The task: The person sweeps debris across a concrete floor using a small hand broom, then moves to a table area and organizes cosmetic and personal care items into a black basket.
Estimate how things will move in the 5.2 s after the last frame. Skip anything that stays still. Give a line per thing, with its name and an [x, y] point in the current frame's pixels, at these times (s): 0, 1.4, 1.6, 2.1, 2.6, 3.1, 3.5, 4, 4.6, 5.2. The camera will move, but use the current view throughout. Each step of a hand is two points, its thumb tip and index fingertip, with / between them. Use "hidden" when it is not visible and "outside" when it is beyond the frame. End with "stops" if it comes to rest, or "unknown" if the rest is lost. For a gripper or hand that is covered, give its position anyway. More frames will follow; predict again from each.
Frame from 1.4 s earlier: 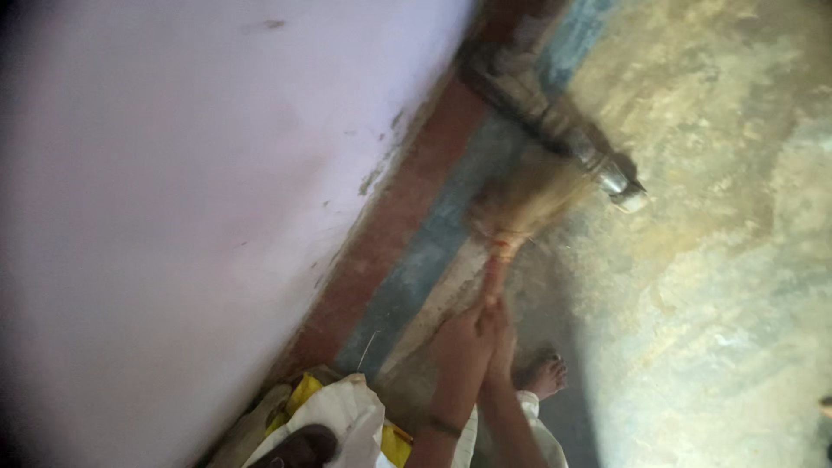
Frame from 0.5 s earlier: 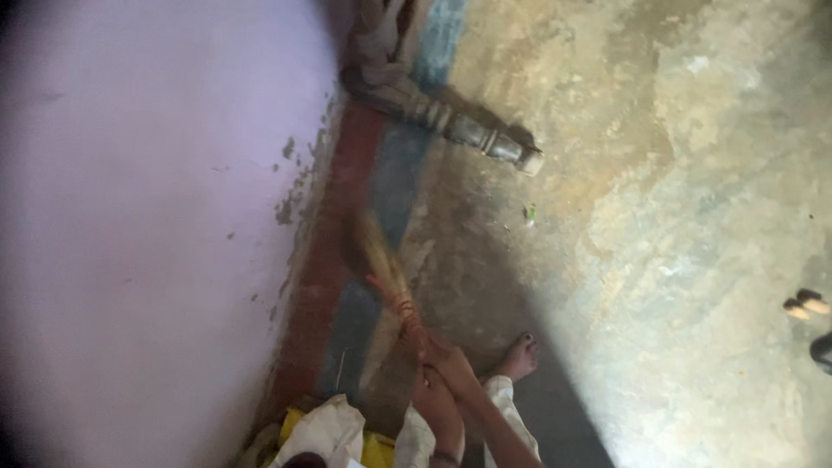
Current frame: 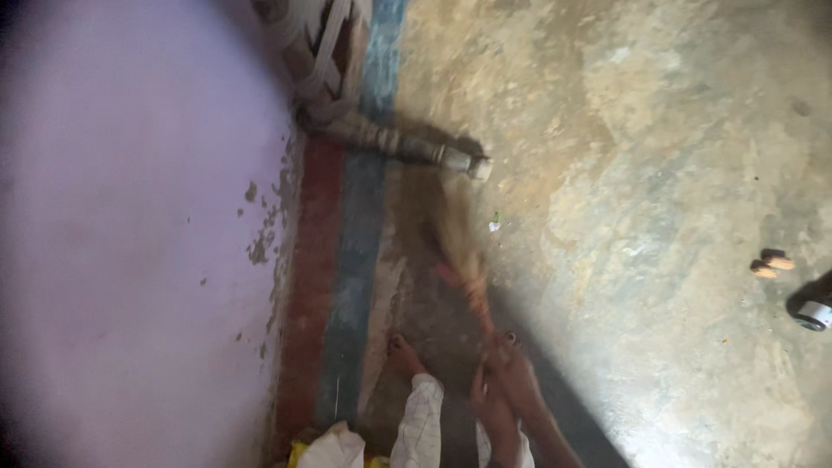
straw hand broom with red binding: [468, 273] [575, 226] [591, 217] [610, 302] [639, 176] [672, 360] [744, 250] [687, 399] [829, 380] outside
dark bottle with white label and yellow cap: [816, 309] [816, 309] [816, 309] [816, 309] [816, 309] [816, 309] [816, 309] [816, 309] [816, 309] outside
tapered tan cork-like piece: [766, 272] [766, 272] [766, 272] [766, 272] [766, 272] [766, 272] [766, 272] [766, 272] outside outside
small white paper scrap: [494, 226] [494, 226] [494, 226] [494, 226] [606, 133] [541, 74] stops
left hand: [496, 356]/[502, 350] [585, 320]/[591, 312] [596, 303]/[603, 299] [525, 337]/[519, 341] [577, 227]/[570, 228] [599, 318]/[593, 318] [663, 289]/[656, 284] [641, 359]/[627, 359] [726, 357]/[702, 354] [734, 299]/[719, 293]
right hand: [489, 354]/[495, 335] [581, 309]/[580, 298] [593, 279]/[590, 275] [526, 342]/[531, 346] [576, 224]/[572, 221] [595, 331]/[586, 328] [665, 281]/[661, 281] [636, 363]/[620, 364] [746, 360]/[737, 374] [785, 303]/[783, 306]

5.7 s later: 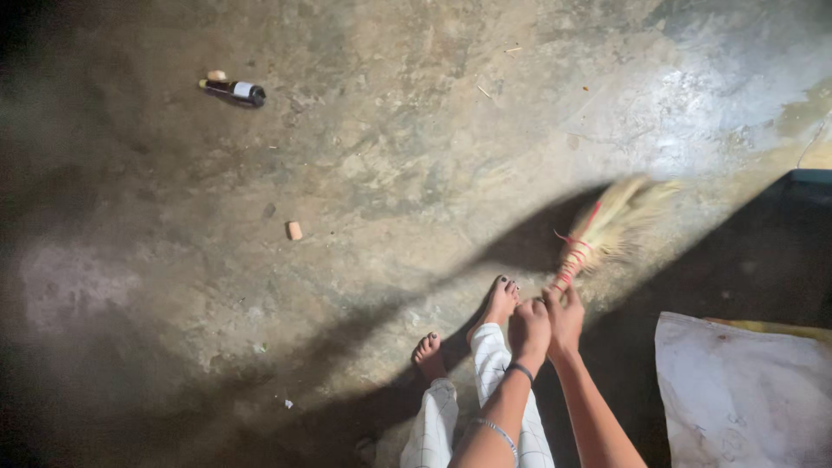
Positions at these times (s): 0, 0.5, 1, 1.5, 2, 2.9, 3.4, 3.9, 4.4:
straw hand broom with red binding: [591, 241] [540, 172] [637, 177] [751, 141] [684, 47] outside outside outside outside
left hand: [535, 301]/[536, 309] [541, 310]/[535, 295] [580, 255]/[582, 260] [643, 248]/[641, 248] [648, 184]/[643, 183] [760, 166]/[752, 162] [776, 73]/[772, 91] [717, 37]/[707, 46] outside
right hand: [543, 289]/[550, 286] [550, 290]/[559, 261] [592, 243]/[600, 233] [680, 219]/[703, 215] [688, 146]/[695, 127] outside [814, 51]/outside outside outside

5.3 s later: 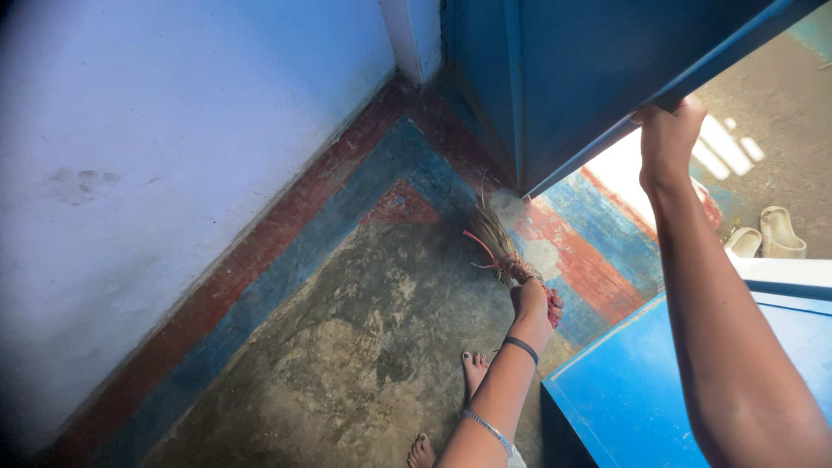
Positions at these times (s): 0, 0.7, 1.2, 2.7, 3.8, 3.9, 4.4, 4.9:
straw hand broom with red binding: [504, 254] [473, 259] [398, 264] [424, 299] [387, 364] [356, 391] [332, 412] [246, 419]
blue metal door panel: [598, 72] [529, 27] [403, 50] [402, 123] stops
left hand: [547, 287]/[543, 290] [512, 273]/[514, 277] [428, 267]/[440, 272] [464, 368]/[475, 375] [417, 444]/[429, 448] [390, 459]/[403, 461] outside outside
right hand: [634, 111]/[632, 96] [486, 167]/[482, 156] [344, 172]/[353, 128] [461, 351]/[469, 332] [410, 430]/[410, 416] [387, 447]/[384, 429] outside/[384, 452] [326, 467]/[312, 454]

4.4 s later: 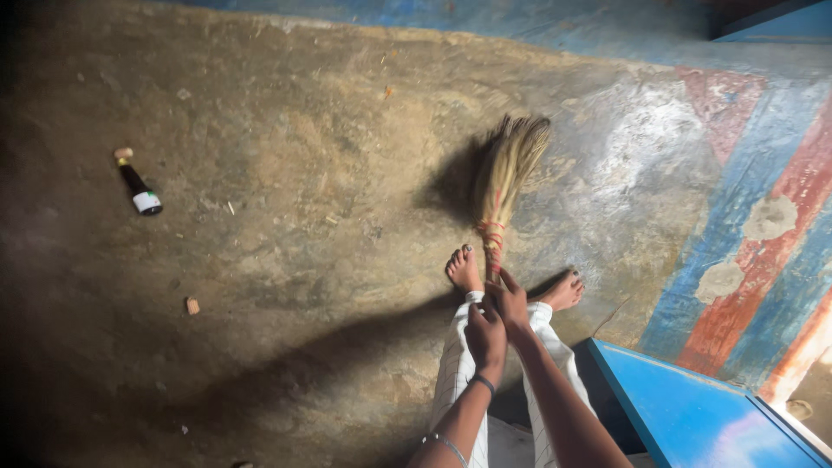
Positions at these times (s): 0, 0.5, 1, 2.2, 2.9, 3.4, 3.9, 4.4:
straw hand broom with red binding: [498, 205] [467, 130] [464, 100] outside outside outside [214, 106] [227, 45]
left hand: [487, 297]/[486, 303] [494, 266]/[490, 266] [468, 190]/[479, 201] [449, 81]/[455, 99] [352, 40]/[368, 57] [249, 31]/[278, 43] outside outside
right hand: [490, 289]/[492, 275] [493, 255]/[494, 233] [471, 184]/[472, 172] [449, 78]/[445, 64] [371, 51]/[365, 42] [260, 37]/[249, 28] [290, 15]/[275, 36] outside

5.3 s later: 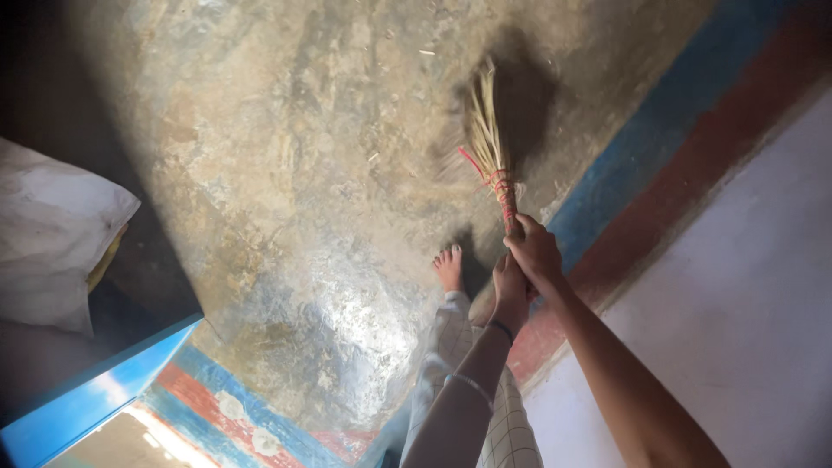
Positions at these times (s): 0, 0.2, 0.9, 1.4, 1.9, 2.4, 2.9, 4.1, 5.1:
straw hand broom with red binding: [494, 162] [430, 166] [404, 133] [327, 217] [340, 53] [333, 101] [232, 165] [171, 162] [57, 234]
left hand: [514, 248]/[527, 259] [475, 285]/[486, 277] [443, 226]/[455, 231] [390, 251]/[402, 242] [412, 171]/[422, 164] [398, 150]/[412, 148] [329, 205]/[338, 199] [248, 178]/[261, 170] [101, 225]/[124, 219]
right hand: [508, 237]/[519, 215] [463, 266]/[471, 235] [434, 214]/[443, 199] [385, 251]/[385, 239] [379, 147]/[384, 119] [387, 145]/[392, 140] [296, 196]/[288, 178] [236, 175]/[240, 163] [105, 227]/[115, 224]

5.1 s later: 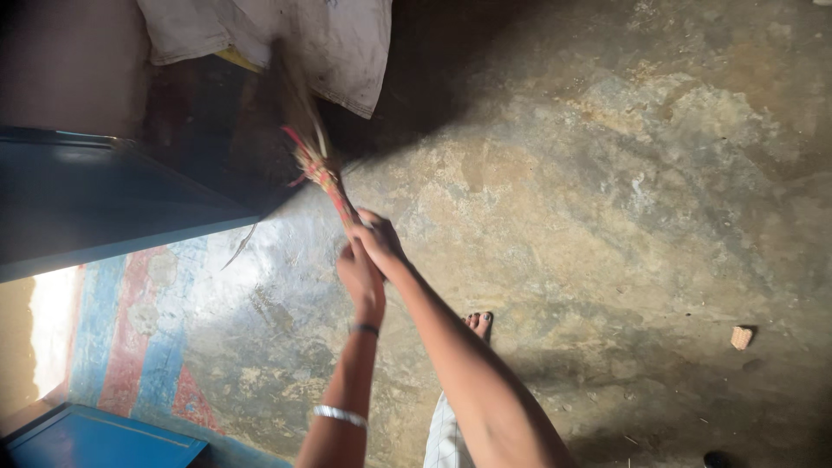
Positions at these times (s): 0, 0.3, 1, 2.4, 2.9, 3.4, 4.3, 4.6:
straw hand broom with red binding: [315, 156] [400, 156] [483, 169] [644, 325] [655, 370] [805, 439] outside [774, 263]
left hand: [354, 236]/[370, 244] [382, 234]/[379, 247] [490, 262]/[488, 271] [633, 426]/[631, 436] outside outside [708, 447]/[736, 423] [688, 394]/[684, 389]
right hand: [351, 227]/[354, 210] [384, 226]/[379, 230] [488, 252]/[484, 244] [641, 424]/[635, 411] outside/[645, 467] outside outside [752, 387]/[767, 372]

